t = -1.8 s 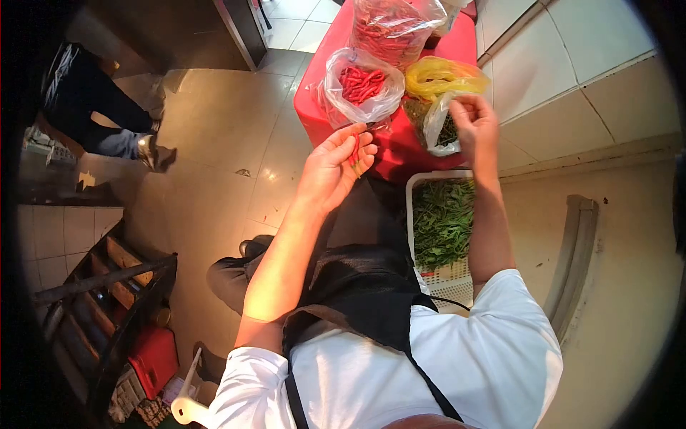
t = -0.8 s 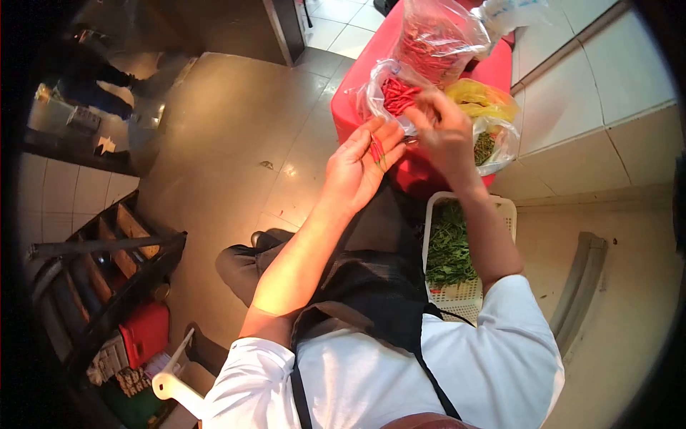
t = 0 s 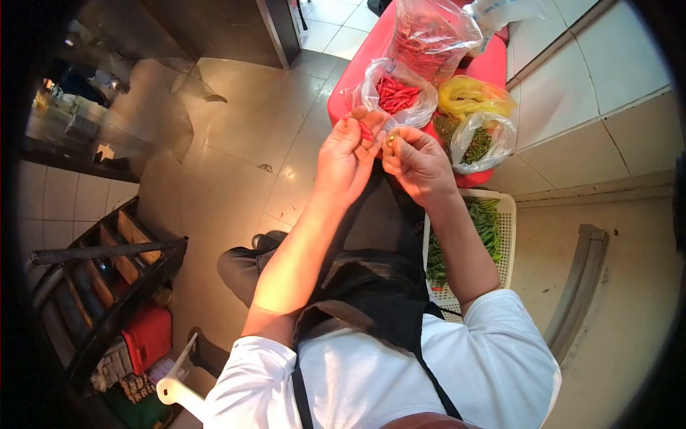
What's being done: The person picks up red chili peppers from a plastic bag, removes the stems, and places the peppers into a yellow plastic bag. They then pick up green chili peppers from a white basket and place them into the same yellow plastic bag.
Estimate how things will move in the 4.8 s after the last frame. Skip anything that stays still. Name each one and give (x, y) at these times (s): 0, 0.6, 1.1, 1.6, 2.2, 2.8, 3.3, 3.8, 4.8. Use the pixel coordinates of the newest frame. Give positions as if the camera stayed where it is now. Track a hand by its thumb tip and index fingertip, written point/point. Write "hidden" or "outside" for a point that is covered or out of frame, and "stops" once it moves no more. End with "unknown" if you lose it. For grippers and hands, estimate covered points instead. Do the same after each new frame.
yellow plastic bag of chilies: (472, 100) (472, 100) (472, 100) (472, 100) (472, 100) (486, 101) (479, 106) (481, 107) (475, 105)
clear plastic bag of green stems: (480, 143) (480, 143) (480, 143) (480, 143) (507, 135) (493, 148) stops
small bunch of red chilies: (366, 131) (386, 138) (376, 131) hidden hidden hidden hidden hidden hidden
left hand: (349, 118)/(363, 110) (370, 125)/(385, 113) (366, 129)/(384, 115) (342, 121)/(354, 108) (485, 121)/(491, 126) (481, 118)/(465, 97) (482, 134)/(465, 122) (486, 136)/(462, 124) (472, 120)/(464, 114)
right hand: (398, 140)/(390, 138) (472, 133)/(476, 124) (386, 143)/(385, 141) (415, 88)/(416, 86) (526, 140)/(521, 140) (487, 121)/(487, 125) (473, 110)/(465, 101) (488, 101)/(481, 89) (478, 102)/(475, 85)

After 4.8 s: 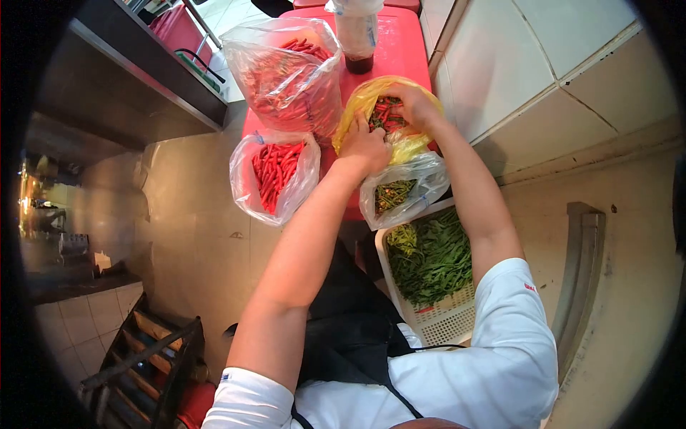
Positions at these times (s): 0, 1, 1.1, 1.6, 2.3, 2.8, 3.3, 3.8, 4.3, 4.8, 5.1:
small bunch of red chilies: hidden hidden hidden hidden (376, 113) (377, 110) (378, 106) (387, 118) (333, 153) hidden hidden
left hand: (387, 142)/(380, 134) (378, 139)/(385, 129) (376, 132)/(379, 121) (382, 107)/(380, 99) (375, 117)/(369, 117) (375, 120)/(368, 119) (383, 104)/(378, 104) (383, 107)/(388, 111) (328, 159)/(326, 156) (263, 167)/(257, 159) (266, 176)/(266, 168)
right hand: (389, 112)/(379, 93) (402, 99)/(400, 92) (405, 98)/(406, 90) (392, 103)/(391, 91) (399, 103)/(395, 100) (394, 112)/(392, 106) (392, 107)/(391, 100) (399, 110)/(389, 120) (390, 151)/(386, 146) (404, 178)/(398, 177) (410, 184)/(407, 180)

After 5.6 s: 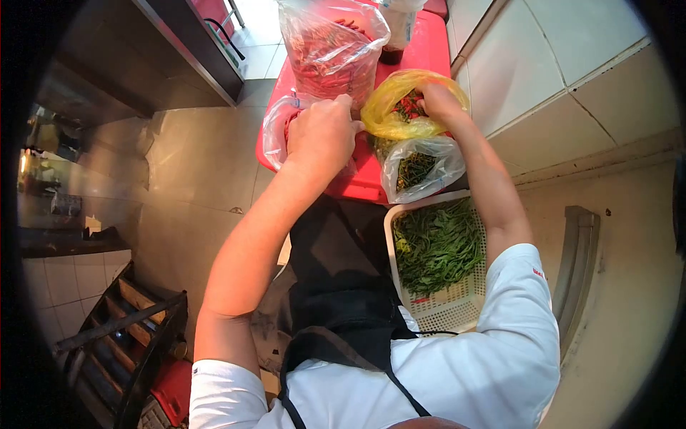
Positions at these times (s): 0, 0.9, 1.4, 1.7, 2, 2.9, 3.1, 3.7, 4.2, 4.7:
small bunch of red chilies: hidden (420, 85) (430, 88) (425, 95) (411, 80) (370, 100) (327, 122) (308, 208) hidden hidden
left hand: (355, 125)/(342, 118) (419, 93)/(418, 95) (431, 92)/(428, 93) (425, 98)/(422, 103) (409, 80)/(416, 80) (362, 92)/(369, 87) (324, 124)/(332, 116) (301, 202)/(306, 195) (293, 132)/(297, 129) (356, 140)/(348, 127)
right hand: (421, 102)/(421, 96) (424, 85)/(422, 81) (434, 95)/(432, 89) (435, 95)/(430, 95) (438, 96)/(435, 98) (391, 114)/(387, 111) (357, 144)/(355, 135) (328, 213)/(323, 213) (422, 158)/(419, 148) (398, 107)/(400, 88)

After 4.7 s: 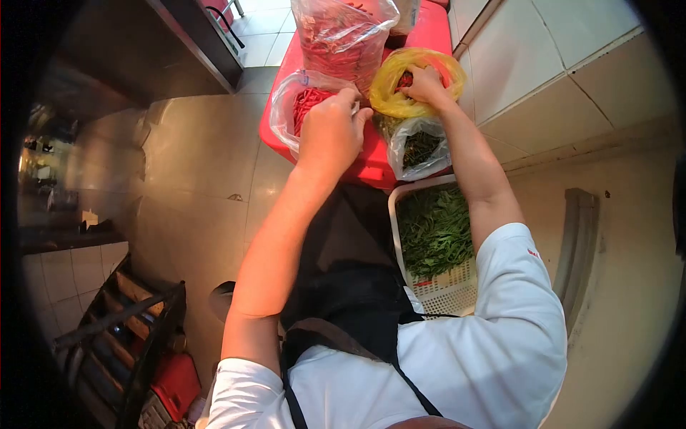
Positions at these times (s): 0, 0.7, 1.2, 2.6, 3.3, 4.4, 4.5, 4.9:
yellow plastic bag of chilies: (416, 83) (412, 92) (408, 92) (406, 127) (421, 132) (400, 133) (397, 127) (403, 129)
left hand: (367, 112)/(359, 100) (413, 140)/(395, 129) (411, 140)/(384, 112) (382, 136)/(371, 128) (403, 93)/(406, 97) (379, 157)/(351, 158) (396, 142)/(390, 139) (383, 173)/(364, 160)
right hand: (402, 88)/(405, 71) (429, 73)/(425, 71) (429, 80)/(433, 62) (442, 117)/(438, 112) (459, 118)/(467, 105) (419, 152)/(437, 139) (415, 139)/(426, 130) (438, 124)/(443, 123)

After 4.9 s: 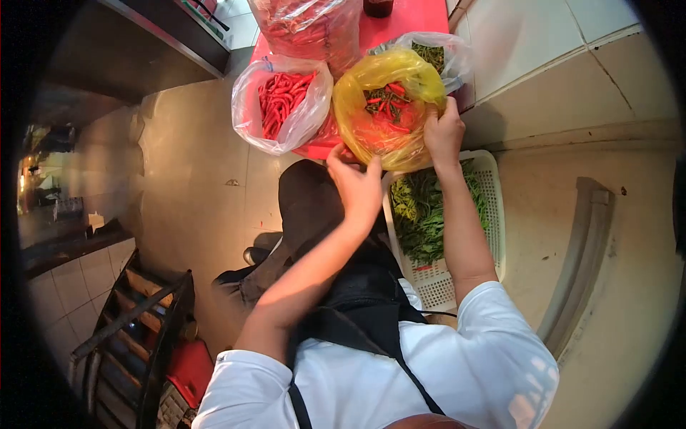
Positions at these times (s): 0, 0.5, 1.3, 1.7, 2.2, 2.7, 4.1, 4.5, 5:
red chili pepper: hidden hidden hidden (372, 133) (305, 188) (257, 252) hidden hidden hidden
left hand: (368, 160)/(346, 147) (396, 103)/(383, 86) (374, 146)/(383, 125) (361, 131)/(367, 123) (300, 189)/(304, 179) (250, 249)/(263, 248) (303, 125)/(295, 101) (344, 149)/(333, 135) (378, 114)/(374, 106)
right hand: (431, 101)/(437, 99) (413, 106)/(402, 89) (401, 99)/(396, 87) (381, 130)/(379, 121) (314, 190)/(312, 182) (265, 253)/(261, 246) (396, 115)/(394, 96) (397, 100)/(397, 83) (401, 88)/(398, 80)

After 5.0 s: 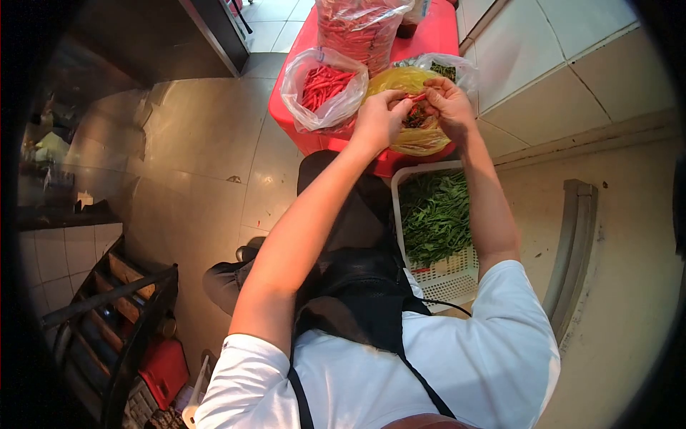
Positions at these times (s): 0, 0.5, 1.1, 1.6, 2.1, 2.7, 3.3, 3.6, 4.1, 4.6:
red chili pepper: (418, 98) (390, 107) (403, 116) (402, 108) (403, 107) (348, 76) hidden hidden hidden hidden
red chili pepper: hidden hidden hidden hidden hidden hidden hidden hidden (417, 97) (399, 101)
left hand: (409, 104)/(405, 100) (389, 97)/(392, 97) (401, 106)/(405, 108) (400, 107)/(401, 107) (399, 101)/(401, 100) (342, 80)/(340, 72) (354, 77)/(352, 68) (381, 97)/(375, 89) (411, 92)/(409, 91) (393, 94)/(390, 97)
right hand: (427, 88)/(424, 83) (423, 88)/(421, 84) (408, 115)/(411, 115) (411, 107)/(411, 107) (414, 105)/(411, 105) (461, 69)/(463, 68) (414, 102)/(423, 107) (409, 104)/(415, 99) (420, 97)/(417, 93) (409, 102)/(408, 103)

